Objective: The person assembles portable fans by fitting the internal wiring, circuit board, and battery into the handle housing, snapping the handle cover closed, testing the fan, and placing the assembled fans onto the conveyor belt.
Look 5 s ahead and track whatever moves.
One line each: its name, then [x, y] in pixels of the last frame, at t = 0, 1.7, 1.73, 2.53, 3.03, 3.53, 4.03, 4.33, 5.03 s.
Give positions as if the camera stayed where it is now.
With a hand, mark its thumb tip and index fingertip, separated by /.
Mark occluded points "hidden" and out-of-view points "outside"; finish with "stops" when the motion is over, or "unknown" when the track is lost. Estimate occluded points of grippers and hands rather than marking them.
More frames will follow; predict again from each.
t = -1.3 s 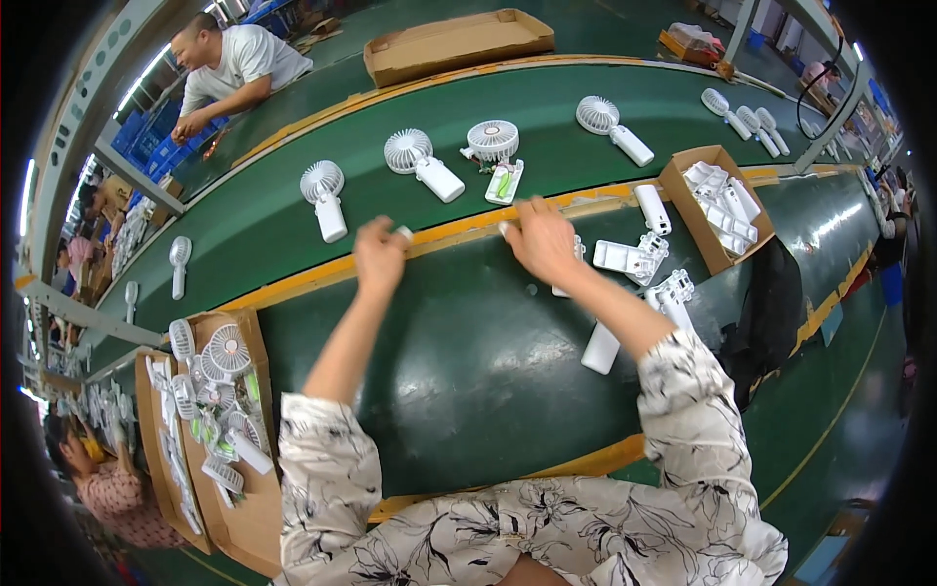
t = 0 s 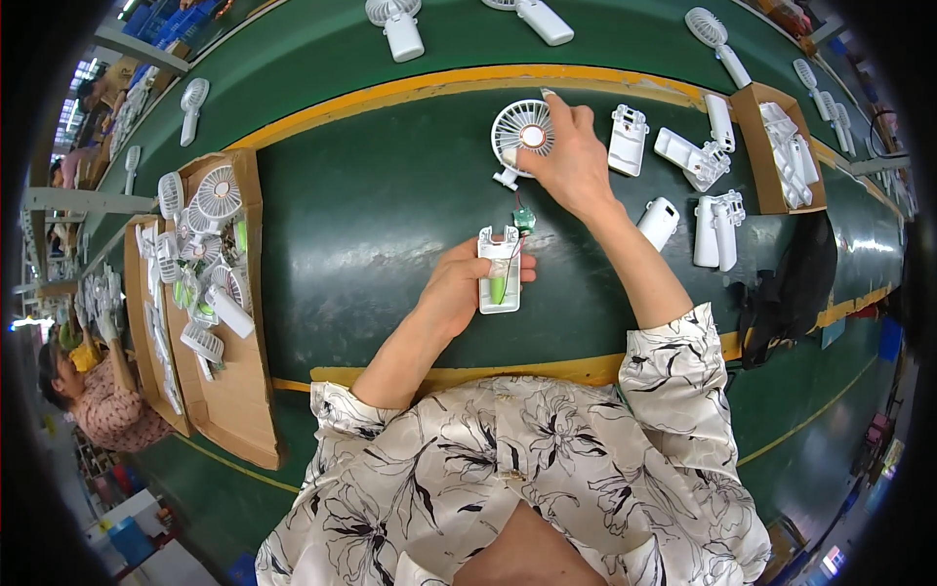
white portable fan with wired handle: [520, 158] [492, 224] [493, 223] [493, 218] [488, 218] [490, 209] [484, 207] [488, 212] [480, 214]
left hand: [497, 259]/[515, 240] [499, 261]/[515, 265] [499, 262]/[515, 266] [497, 254]/[508, 262] [506, 265]/[507, 260] [478, 237]/[506, 245] [478, 238]/[502, 233] [484, 240]/[506, 240] [483, 237]/[510, 240]
right hand: [522, 155]/[553, 101] [510, 256]/[501, 225] [512, 257]/[506, 222] [525, 253]/[522, 238] [520, 269]/[516, 251] [523, 278]/[524, 263] [523, 281]/[521, 271] [527, 276]/[523, 264] [546, 254]/[521, 241]

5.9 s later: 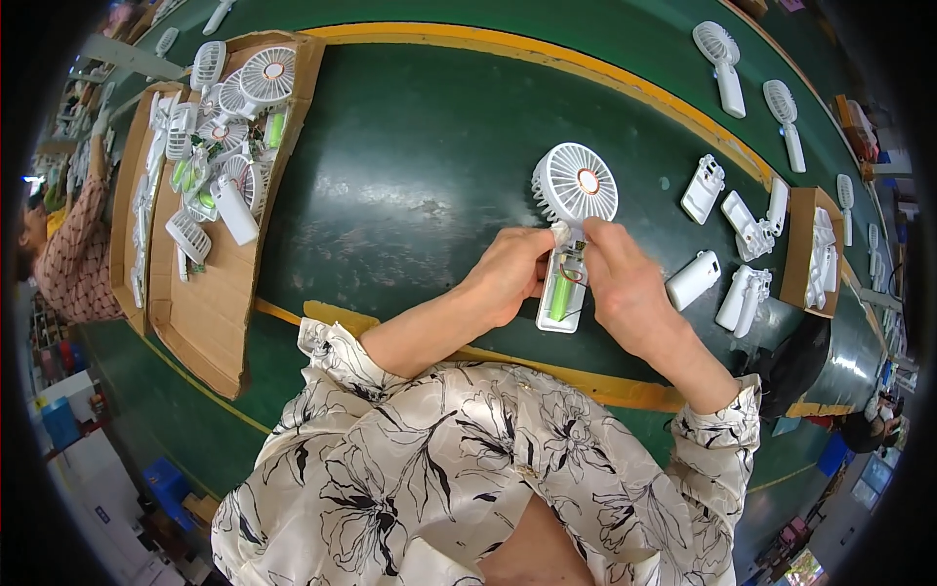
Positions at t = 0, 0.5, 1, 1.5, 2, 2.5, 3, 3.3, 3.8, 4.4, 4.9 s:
white portable fan with wired handle: [574, 202] [577, 206] [578, 207] [585, 211] [566, 193] [584, 201] [565, 201] [555, 203] [556, 212] stops
white plastic handle cover: [703, 189] [703, 189] [703, 189] [703, 189] [703, 189] [703, 189] [703, 189] [698, 173] [605, 251] [610, 250] [565, 303]
left hand: [555, 231]/[575, 244] [563, 253]/[573, 251] [560, 254]/[571, 253] [560, 249]/[570, 251] [546, 241]/[558, 228] [547, 248]/[559, 238] [534, 249]/[549, 240] [533, 248]/[549, 242] [540, 252]/[556, 250] [546, 261]/[559, 255] [544, 238]/[562, 250]
right hand: [600, 274]/[592, 253] [586, 279]/[590, 264] [583, 280]/[587, 265] [587, 272]/[586, 259] [606, 282]/[608, 237] [584, 299]/[576, 269] [640, 242]/[650, 208] [679, 191]/[695, 166] [638, 278]/[655, 240] [607, 287]/[633, 248] [565, 346]/[593, 295]

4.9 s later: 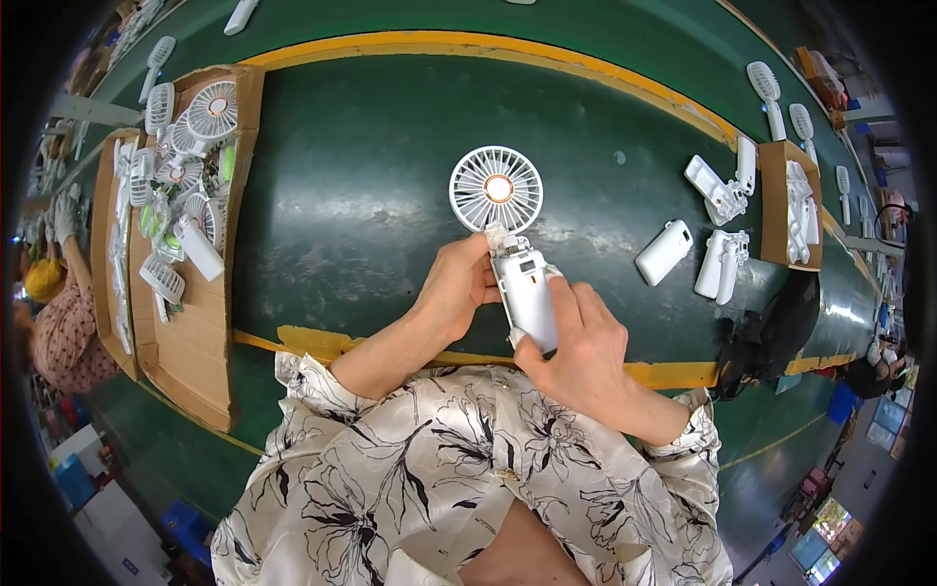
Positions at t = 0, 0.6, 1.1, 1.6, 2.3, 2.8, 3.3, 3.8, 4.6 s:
white portable fan with wired handle: [499, 209] [503, 208] [504, 191] [521, 198] [521, 202] [487, 138] outside [709, 44] [709, 44]
white portable fan with wired handle: [214, 113] [214, 113] [214, 113] [214, 113] [214, 113] [214, 113] [214, 113] [219, 105] [573, 197]
white plastic handle cover: [527, 296] [520, 286] [533, 268] [540, 276] [542, 275] [544, 196] outside [602, 15] [602, 15]
left hand: [498, 232]/[521, 242] [515, 245]/[527, 244] [513, 234]/[523, 226] [513, 248]/[525, 221] [521, 267]/[526, 226] [511, 217]/[518, 176] [237, 156]/[218, 133] [216, 120]/[186, 107] [483, 252]/[487, 176]
right hand: [534, 339]/[556, 283] [526, 316]/[542, 263] [528, 292]/[552, 253] [510, 290]/[513, 268] [515, 289]/[511, 261] [531, 224]/[540, 190] [530, 35]/outside [488, 246]/[486, 204] [585, 208]/[603, 168]

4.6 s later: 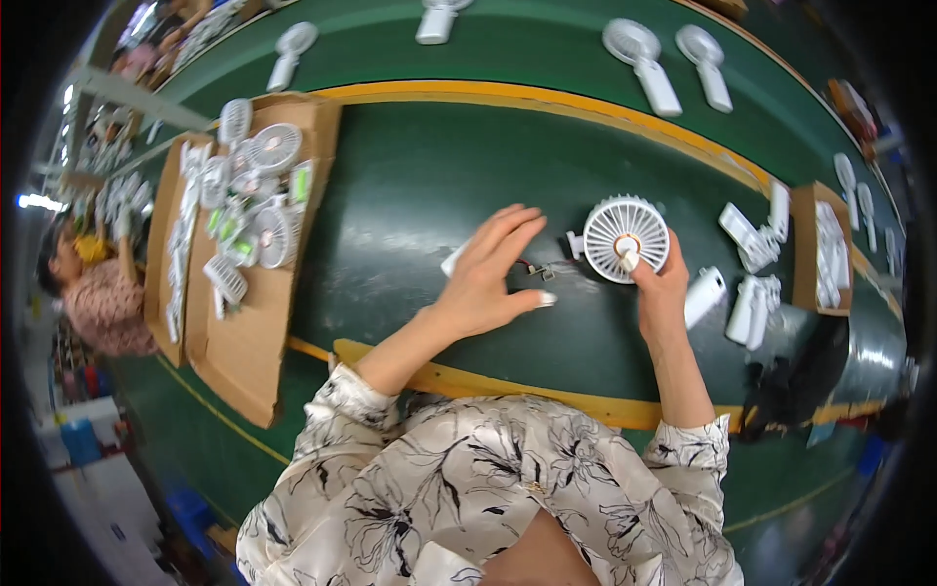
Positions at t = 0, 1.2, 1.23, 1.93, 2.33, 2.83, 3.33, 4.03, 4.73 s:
white portable fan with wired handle: [615, 245] [611, 285] [617, 274] [584, 258] [542, 217] [578, 241] [573, 241] [577, 239] [582, 233]
left hand: [533, 290]/[540, 222] [541, 275]/[553, 267] [543, 283]/[554, 270] [561, 294]/[564, 286] [534, 248]/[547, 256] [558, 279]/[570, 282] [548, 261]/[569, 271] [558, 264]/[580, 268] [567, 253]/[582, 269]
right hand: [625, 254]/[643, 218] [655, 294]/[636, 235] [658, 291]/[639, 234] [621, 253]/[605, 222] [583, 302]/[595, 273] [568, 297]/[571, 286] [580, 314]/[584, 309] [596, 307]/[598, 297] [607, 293]/[605, 282]

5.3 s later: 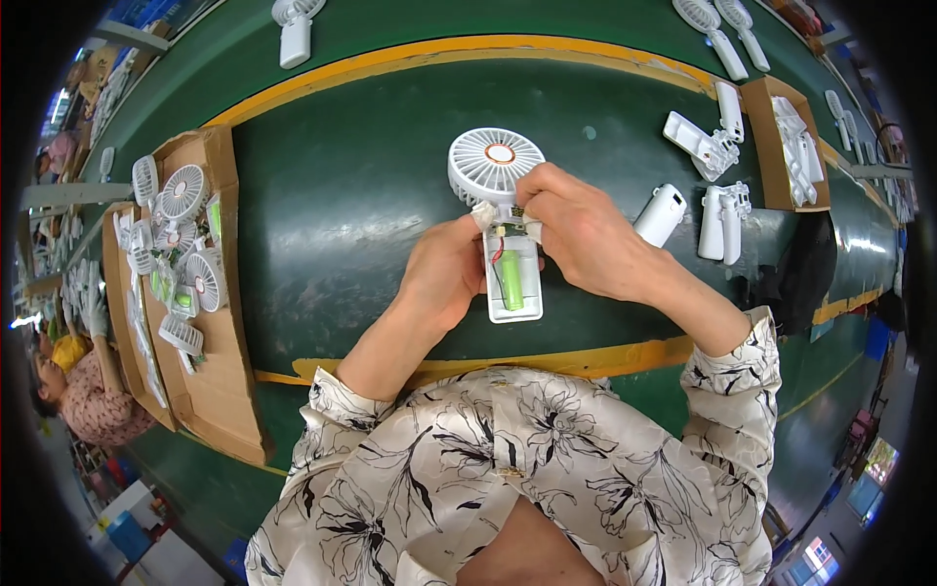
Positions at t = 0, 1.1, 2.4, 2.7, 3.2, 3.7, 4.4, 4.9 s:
white portable fan with wired handle: [498, 185] [505, 197] [511, 209] [466, 186] [466, 200] [470, 193] [474, 194] [484, 195]
left hand: [488, 209]/[517, 213] [512, 247]/[521, 247] [515, 253]/[526, 254] [490, 224]/[499, 209] [493, 238]/[498, 215] [486, 241]/[495, 225] [485, 244]/[494, 228] [492, 245]/[505, 231]
right hand: [548, 227]/[530, 218] [541, 269]/[537, 252] [544, 264]/[543, 257] [497, 274]/[534, 191] [509, 253]/[527, 195] [542, 258]/[550, 190] [544, 267]/[537, 216] [552, 273]/[530, 250]

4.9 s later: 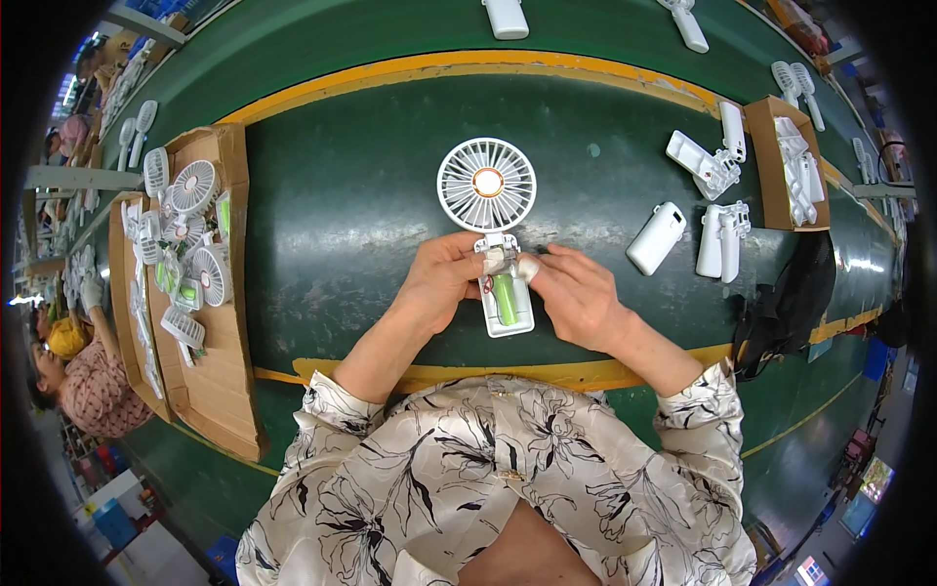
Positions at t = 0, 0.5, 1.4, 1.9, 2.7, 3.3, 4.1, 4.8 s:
white portable fan with wired handle: [489, 207] [520, 238] [491, 224] [490, 225] [505, 230] stops
white plastic handle cover: [656, 237] [656, 237] [644, 227] [629, 237] stops
left hand: [495, 255]/[507, 242] [509, 285]/[520, 279] [503, 265]/[516, 256] [502, 269]/[517, 258] [508, 276]/[521, 263] [509, 273]/[525, 266] stops
right hand: [552, 285]/[531, 261] [537, 343]/[510, 321] [648, 264]/[667, 223] [571, 309]/[586, 248] [545, 325]/[514, 305] [621, 279]/[638, 232] [553, 301]/[601, 236] [538, 298]/[571, 248]

